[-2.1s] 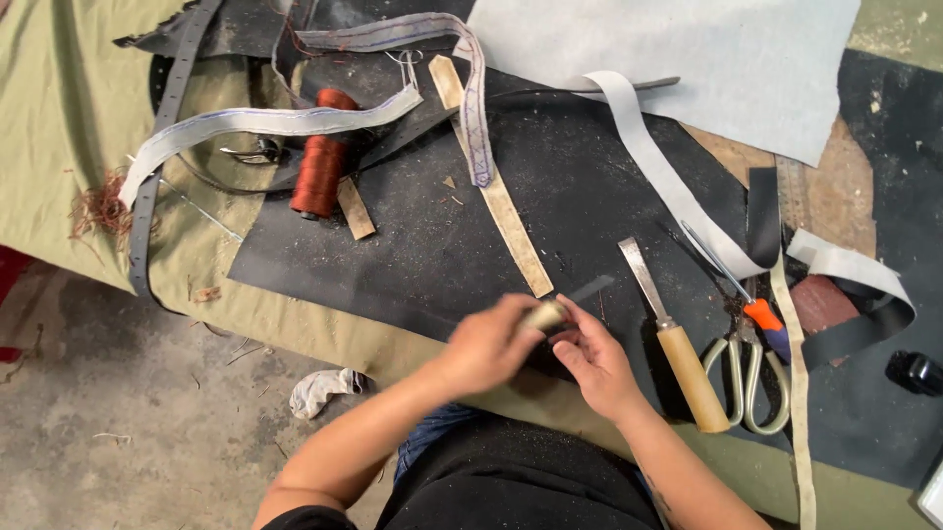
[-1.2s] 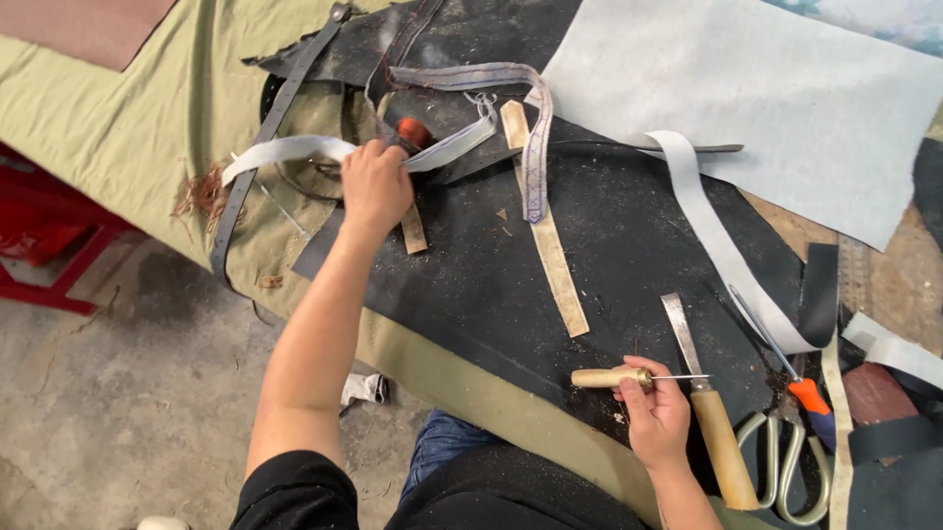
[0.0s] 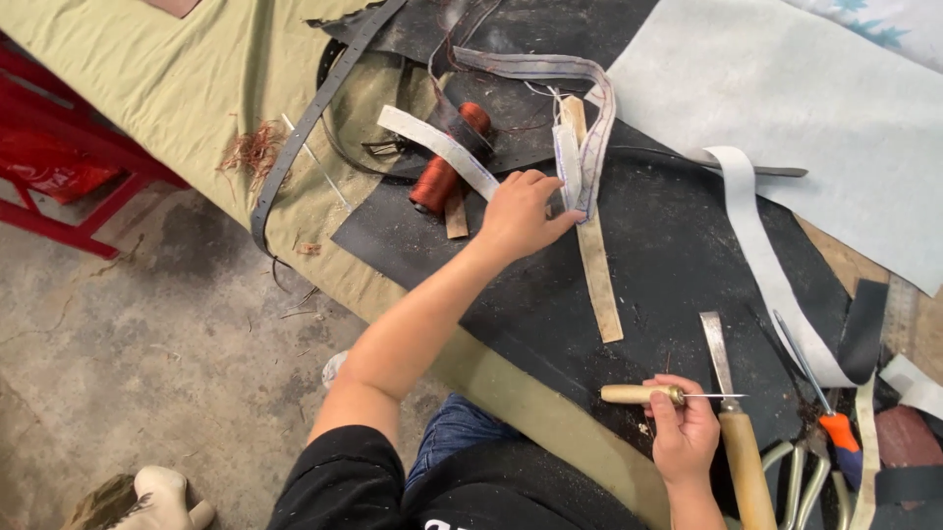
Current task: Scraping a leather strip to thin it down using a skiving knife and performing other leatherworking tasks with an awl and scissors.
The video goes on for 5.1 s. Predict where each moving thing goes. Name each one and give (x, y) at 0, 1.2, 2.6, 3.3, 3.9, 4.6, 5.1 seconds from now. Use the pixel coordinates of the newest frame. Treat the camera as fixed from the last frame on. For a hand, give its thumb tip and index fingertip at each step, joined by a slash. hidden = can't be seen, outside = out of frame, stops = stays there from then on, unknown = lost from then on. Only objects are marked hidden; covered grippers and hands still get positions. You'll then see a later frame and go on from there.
wooden-handled awl: (657, 393) (665, 414) (855, 458) outside (769, 419) (657, 384) (660, 384)
leather strip with white stitching: (504, 203) (579, 317) (625, 367) (660, 310) (561, 269) stops
leather strip with red stitching: (581, 69) (581, 69) (581, 69) (581, 69) (581, 69) (581, 70) (588, 140)
left hand: (577, 214)/(560, 185) (594, 374)/(629, 370) (510, 325)/(518, 311) (428, 228)/(433, 237) (488, 266)/(507, 232) (594, 207)/(573, 168) (617, 294)/(589, 300)
right hand: (659, 391)/(656, 381) (664, 391)/(661, 387) (780, 441)/(811, 434) outside (721, 414)/(750, 376) (641, 384)/(640, 365) (635, 381)/(643, 362)

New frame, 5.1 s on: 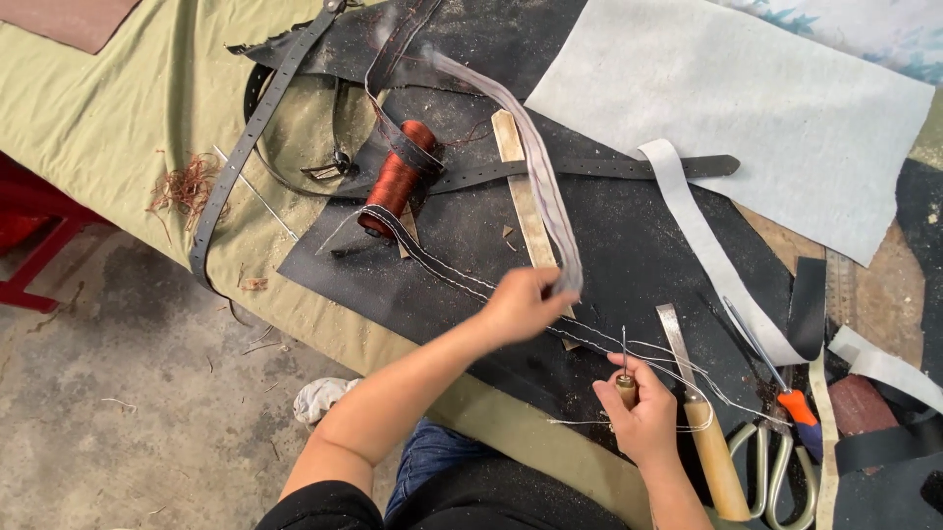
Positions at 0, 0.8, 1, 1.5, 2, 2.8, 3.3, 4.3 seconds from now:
wooden-handled awl: (626, 381) (623, 385) (616, 382) (591, 405) (580, 404) (705, 428) (733, 426) outside
leather strip with red stitching: (530, 147) (580, 306) (583, 307) (589, 318) (581, 310) (541, 282) (534, 272) (540, 271)
long white-backed black leather strip: (715, 269) (715, 269) (715, 269) (715, 269) (715, 269) (715, 269) (715, 269) (812, 280)
wooden-handled skiving knife: (698, 409) (698, 409) (698, 409) (698, 409) (698, 409) (698, 409) (704, 403) (754, 375)
left hand: (575, 297)/(548, 306) (569, 381)/(561, 375) (562, 376)/(561, 363) (572, 346)/(572, 326) (559, 325)/(577, 307) (524, 290)/(520, 290) (500, 279)/(496, 286) (516, 282)/(511, 292)
right hand: (603, 381)/(609, 360) (588, 391)/(599, 359) (582, 392)/(598, 356) (562, 409)/(568, 381) (557, 408)/(562, 380) (674, 421)/(692, 406) (697, 434)/(718, 407) (922, 353)/(930, 338)

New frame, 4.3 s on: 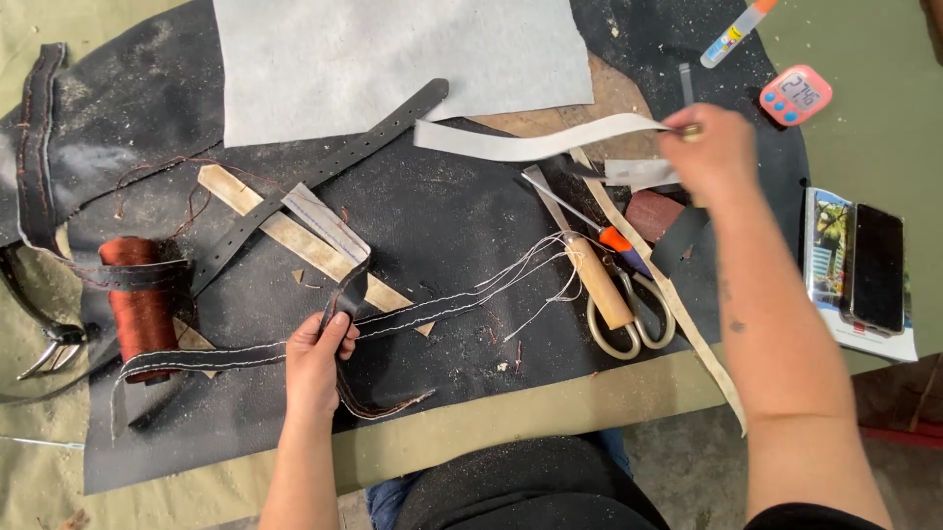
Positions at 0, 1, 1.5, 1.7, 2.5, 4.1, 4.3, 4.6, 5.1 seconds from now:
wooden-handled awl: (688, 130) (562, 268) (522, 298) (520, 290) (397, 328) stops
leather strip with red stitching: (343, 299) (370, 301) (327, 310) (312, 322) stops
spool of reddish-brown thread: (141, 309) (141, 309) (141, 309) (134, 289) (37, 288) (176, 322) (138, 331) (70, 340) (154, 331)
long white-backed black leather strip: (567, 141) (591, 139) stops
curled white-backed black leather strip: (656, 174) (703, 119) stops
left hand: (344, 314)/(347, 327) (367, 315)/(372, 311) (279, 317)/(264, 303) (205, 312)/(130, 293) (70, 291)/(49, 276) (50, 340)/(76, 315) outside/(24, 332) outside (5, 350)/(40, 324)
right hand: (658, 152)/(657, 137) (541, 225)/(541, 201) (505, 284)/(518, 239) (504, 285)/(527, 236) (489, 293)/(493, 273) (608, 279)/(627, 270) (679, 231)/(678, 250) unknown

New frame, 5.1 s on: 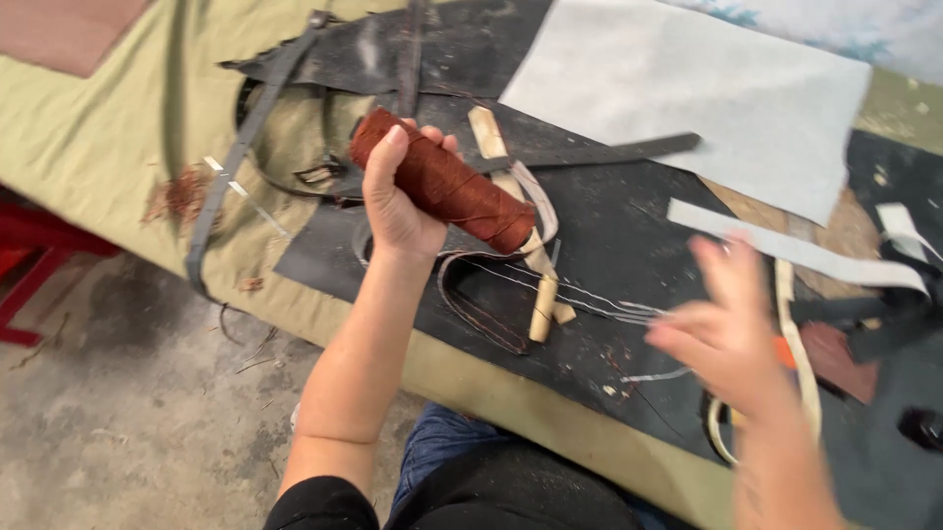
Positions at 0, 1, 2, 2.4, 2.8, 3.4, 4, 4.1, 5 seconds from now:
spool of reddish-brown thread: (443, 181) hidden (276, 166) (281, 182) (308, 208) (386, 215) (530, 229) (550, 243) (522, 212)
small black gadget: (922, 428) (922, 428) (922, 428) (922, 428) outside hidden hidden hidden hidden

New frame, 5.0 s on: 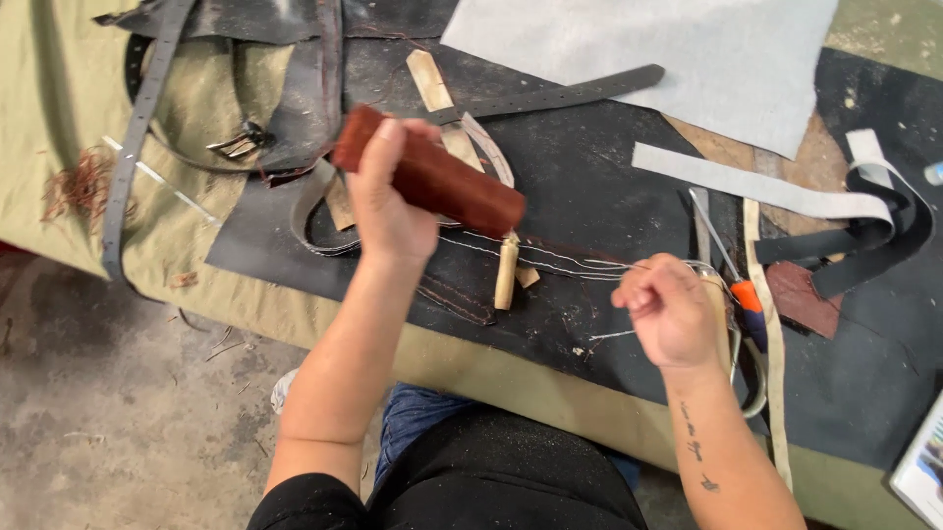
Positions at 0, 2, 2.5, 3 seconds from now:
spool of reddish-brown thread: (429, 172) (508, 196) stops
left hand: (401, 129)/(392, 120) (517, 254)/(523, 252) (495, 238)/(502, 238) (490, 240)/(496, 237)

